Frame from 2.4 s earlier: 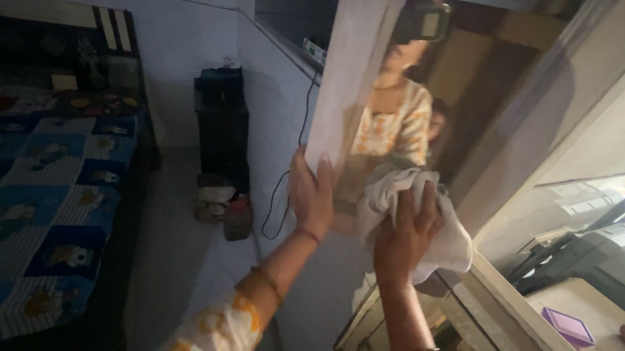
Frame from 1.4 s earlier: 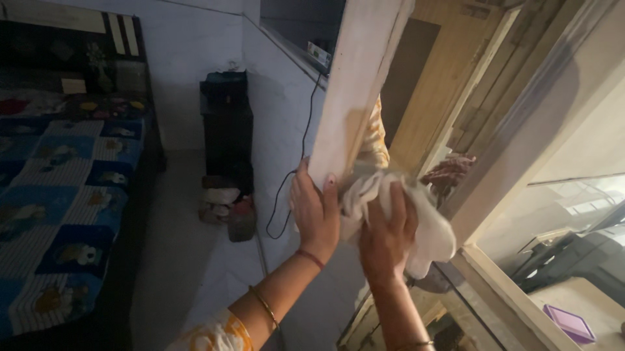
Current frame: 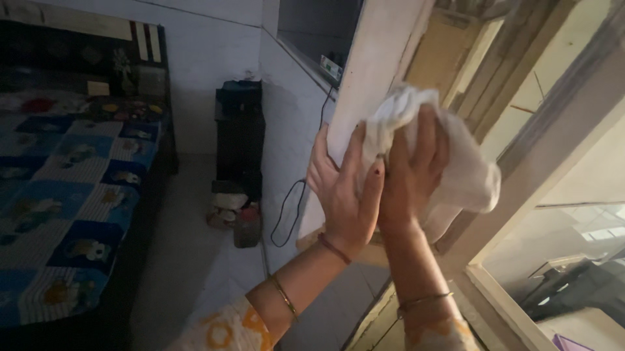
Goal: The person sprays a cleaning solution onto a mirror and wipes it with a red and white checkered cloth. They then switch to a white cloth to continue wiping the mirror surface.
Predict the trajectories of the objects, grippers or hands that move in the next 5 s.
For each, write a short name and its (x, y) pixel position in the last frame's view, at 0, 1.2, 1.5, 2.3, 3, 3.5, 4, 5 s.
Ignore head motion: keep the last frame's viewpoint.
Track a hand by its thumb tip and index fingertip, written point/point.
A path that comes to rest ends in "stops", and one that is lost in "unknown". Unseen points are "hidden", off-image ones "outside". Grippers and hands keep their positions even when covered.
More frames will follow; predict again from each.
white cloth: (430, 156) (415, 233) (417, 242) (518, 49) (500, 76) (469, 121) (448, 161) (427, 237)
wood-framed mirrored window panel: (454, 127) (459, 131) (464, 125) (464, 117) (457, 115) (457, 114) (449, 125) (462, 135)
left hand: (380, 169)/(359, 128) (378, 170)/(364, 133) (377, 168)/(363, 132) (378, 172)/(367, 139) (380, 172)/(375, 136) (373, 170)/(370, 138) (370, 172)/(364, 139) (382, 183)/(376, 146)
right hand: (379, 147)/(395, 121) (345, 204)/(366, 185) (355, 221)/(370, 205) (480, 35)/outside (469, 59)/(497, 11) (435, 106)/(459, 72) (412, 149)/(433, 122) (375, 228)/(391, 212)

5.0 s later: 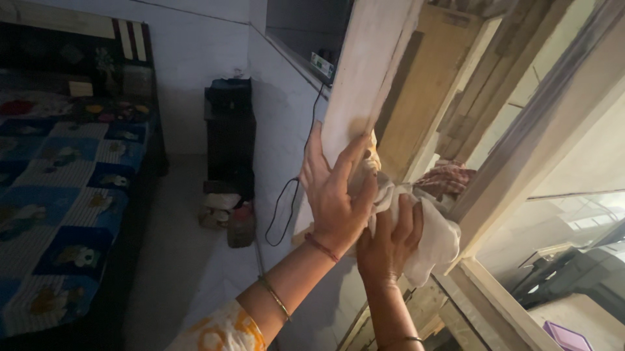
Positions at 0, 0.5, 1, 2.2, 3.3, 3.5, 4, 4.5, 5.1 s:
white cloth: (415, 224) (470, 122) (527, 49) (448, 176) (449, 154) (470, 107) (467, 114) (419, 178) (455, 149)
wood-framed mirrored window panel: (444, 127) (434, 117) (431, 113) (437, 123) (431, 113) (440, 115) (434, 112) (434, 113) (439, 107)
left hand: (372, 174)/(365, 139) (369, 173)/(360, 136) (368, 170)/(361, 138) (369, 168)/(366, 139) (371, 174)/(362, 146) (370, 178)/(362, 150) (365, 174)/(353, 144) (358, 170)/(354, 143) (361, 174)/(358, 145)
right hand: (366, 219)/(380, 202) (458, 124)/(473, 93) (499, 32)/outside (423, 173)/(463, 140) (442, 121)/(468, 111) (472, 81)/(560, 72) (444, 78)/(505, 52) (362, 168)/(412, 134) (425, 129)/(485, 87)

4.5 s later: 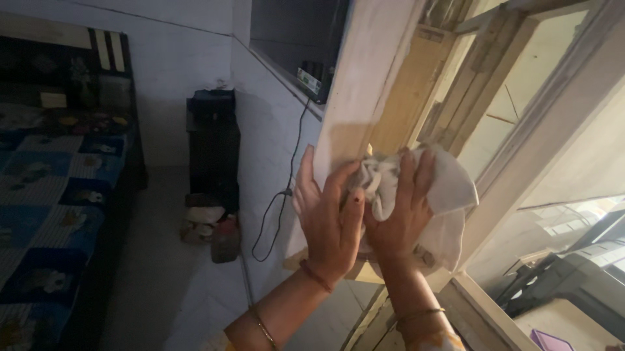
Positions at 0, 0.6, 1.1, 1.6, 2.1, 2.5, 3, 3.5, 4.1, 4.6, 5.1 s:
white cloth: (418, 200) (454, 171) (477, 74) (451, 97) (421, 170) (406, 220) (477, 162) (450, 224) (416, 261) (452, 314) outside
wood-framed mirrored window panel: (435, 137) (440, 131) (436, 133) (427, 139) (434, 142) (444, 144) (446, 143) (449, 145) (470, 139) (496, 172) (515, 183)
left hand: (357, 193)/(353, 164) (360, 197)/(356, 166) (374, 212)/(340, 158) (370, 210)/(330, 156) (369, 217)/(334, 164) (374, 216)/(340, 163) (367, 219)/(336, 166) (372, 210)/(338, 164) (390, 217)/(353, 170) (421, 280)/(403, 221) (462, 323)/(482, 296)
right hand: (359, 189)/(411, 155) (424, 150)/(484, 112) (463, 34)/outside (445, 53)/(462, 8) (368, 145)/(405, 116) (350, 208)/(374, 186) (434, 157)/(482, 104) (415, 215)/(466, 183) (383, 265)/(423, 245) (459, 313)/(481, 300) outside

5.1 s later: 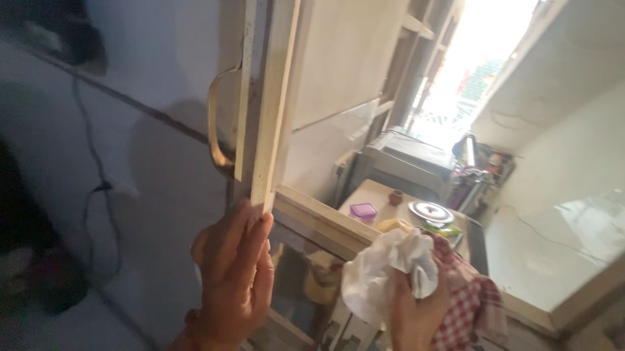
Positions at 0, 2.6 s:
wood-framed mirrored window panel: (264, 117) (348, 157)
left hand: (263, 248)/(265, 218) (427, 255)/(421, 210)

